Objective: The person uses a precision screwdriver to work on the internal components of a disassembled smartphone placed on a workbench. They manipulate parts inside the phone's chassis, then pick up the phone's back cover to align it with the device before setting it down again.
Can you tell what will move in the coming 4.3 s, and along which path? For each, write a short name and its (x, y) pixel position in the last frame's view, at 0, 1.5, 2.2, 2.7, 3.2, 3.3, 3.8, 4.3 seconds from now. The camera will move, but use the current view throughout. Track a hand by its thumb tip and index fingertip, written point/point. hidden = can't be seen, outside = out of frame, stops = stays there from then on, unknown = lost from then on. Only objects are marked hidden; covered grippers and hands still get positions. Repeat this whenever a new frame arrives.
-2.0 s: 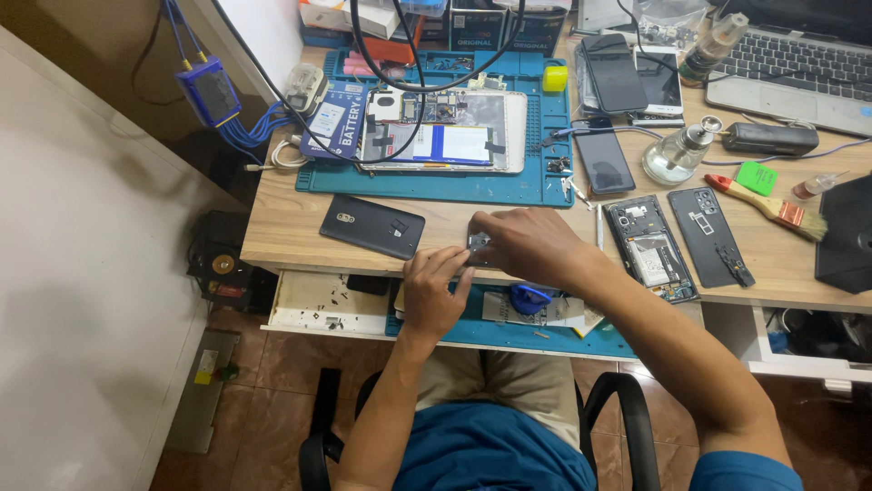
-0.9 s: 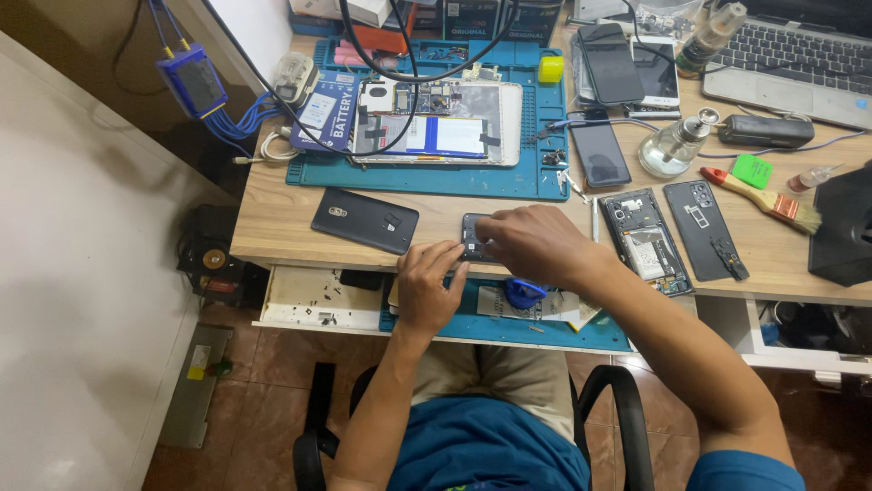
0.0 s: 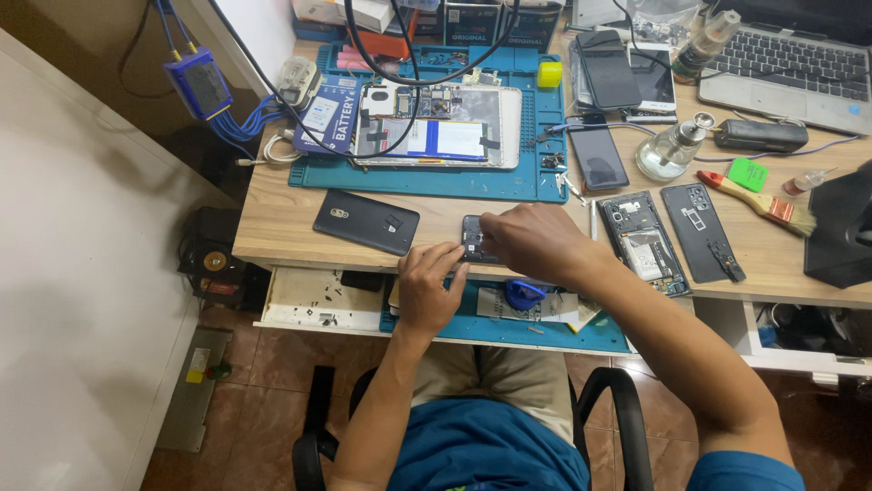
precision screwdriver with red cap: hidden (518, 240) (508, 238) (501, 236) (501, 238) (500, 231) stops
right hand: (499, 244)/(493, 237) (522, 245)/(520, 241) (510, 244)/(499, 239) (515, 245)/(496, 226) (514, 249)/(492, 227) (512, 243)/(505, 223) stops

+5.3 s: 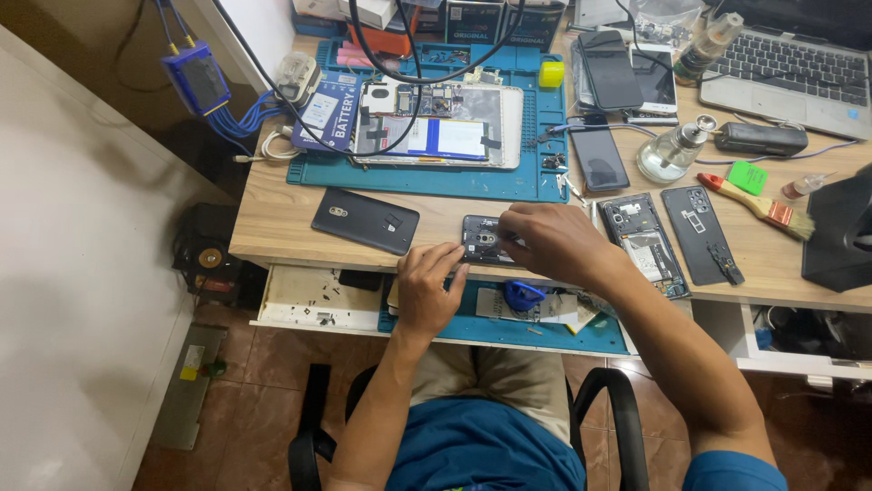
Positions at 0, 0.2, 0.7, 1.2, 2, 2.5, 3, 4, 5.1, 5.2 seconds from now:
right hand: (508, 242)/(510, 240) (510, 246)/(501, 240) (501, 247)/(479, 229) (502, 248)/(479, 222) (494, 245)/(489, 220) (499, 245)/(490, 222) (505, 238)/(500, 224) (526, 239)/(525, 235) (513, 231)/(504, 215) (515, 234)/(495, 211)

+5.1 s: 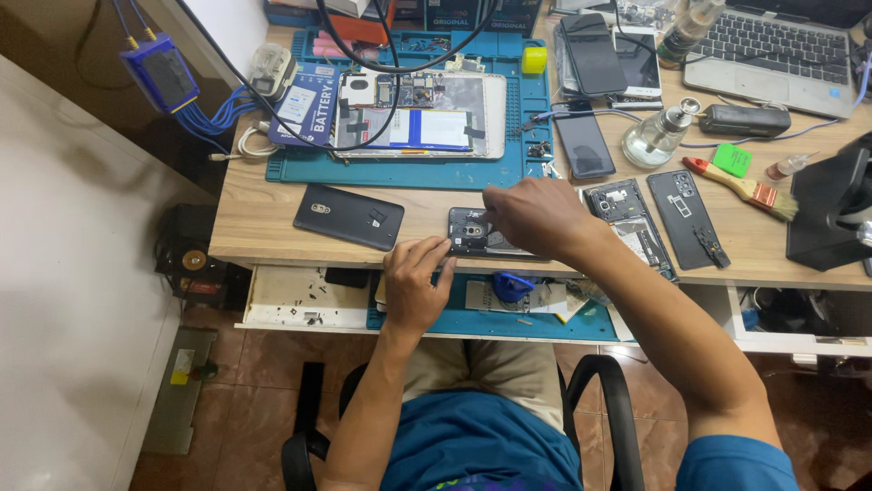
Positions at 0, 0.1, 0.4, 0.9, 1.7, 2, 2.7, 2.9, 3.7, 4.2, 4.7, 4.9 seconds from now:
black smartphone without back cover: (497, 233) (497, 233) (497, 233) (497, 233) (497, 233) (497, 233) (497, 233) (497, 233) (503, 233) (496, 229) (467, 213) (431, 201)
precision screwdriver with red cap: (488, 220) (494, 222) (493, 223) (496, 221) (500, 222) (497, 215) (490, 185) (484, 173) (481, 181) stops
left hand: (454, 258)/(451, 242) (454, 258)/(451, 242) (454, 259)/(451, 243) (454, 258)/(450, 243) (453, 258)/(451, 243) (453, 258)/(451, 242) (452, 257)/(450, 241) (452, 258)/(450, 241) (451, 257)/(449, 241) (453, 256)/(444, 233) (394, 213)/(371, 193) (351, 171)/(354, 171)
right hand: (498, 222)/(488, 206) (500, 226)/(479, 202) (501, 226)/(478, 200) (499, 232)/(475, 201) (497, 234)/(486, 204) (501, 225)/(492, 203) (498, 186)/(495, 183) (497, 172)/(489, 173) (517, 259)/(502, 204) (516, 255)/(499, 202) (490, 244)/(471, 180) (454, 240)/(437, 169)

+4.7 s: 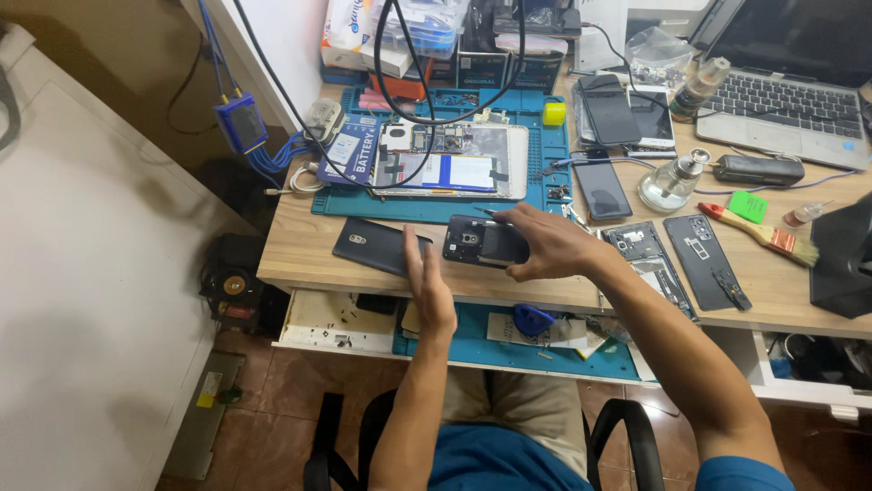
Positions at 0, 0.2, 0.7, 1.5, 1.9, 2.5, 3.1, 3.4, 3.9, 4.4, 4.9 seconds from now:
black smartphone without back cover: (493, 244) (462, 233) (408, 251) (401, 250) (403, 250) (410, 235) (425, 242) (434, 246) (401, 262) (426, 244) (434, 246)
left hand: (427, 244)/(406, 226) (392, 206)/(392, 206) (351, 240)/(372, 212) (342, 246)/(360, 218) (347, 247)/(365, 219) (319, 244)/(332, 215) (308, 252)/(325, 212) (360, 232)/(363, 217) (358, 235)/(379, 216) (331, 258)/(367, 219) (311, 249)/(330, 217)
right hand: (513, 275)/(497, 217) (480, 271)/(466, 207) (408, 278)/(396, 259) (436, 283)/(393, 253) (437, 282)/(397, 253) (445, 252)/(409, 227) (439, 257)/(424, 221) (451, 255)/(435, 221) (438, 278)/(400, 259) (441, 267)/(423, 228) (452, 260)/(439, 227)

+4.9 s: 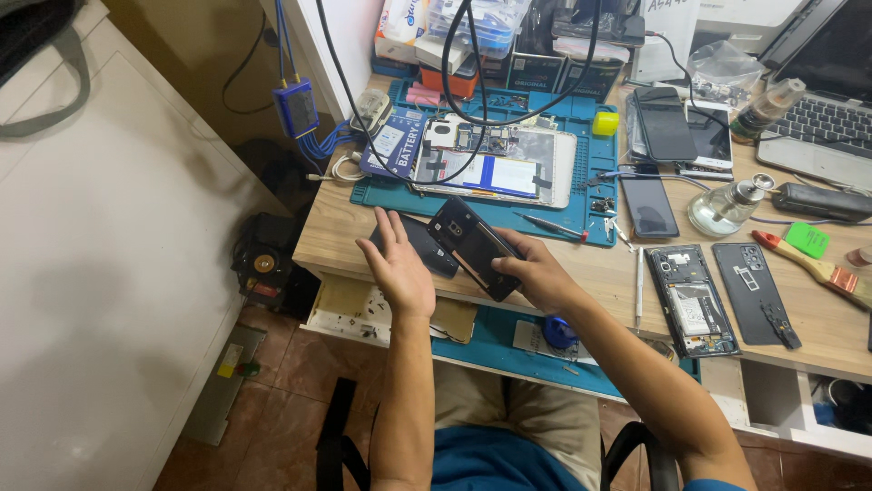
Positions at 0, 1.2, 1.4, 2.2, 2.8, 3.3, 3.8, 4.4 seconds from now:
left hand: (355, 239)/(374, 208) (397, 232)/(422, 215) (418, 246)/(416, 234) (423, 249)/(424, 249) (420, 248)/(425, 256) (415, 243)/(421, 251) (400, 229)/(420, 234) (442, 248)/(439, 247)

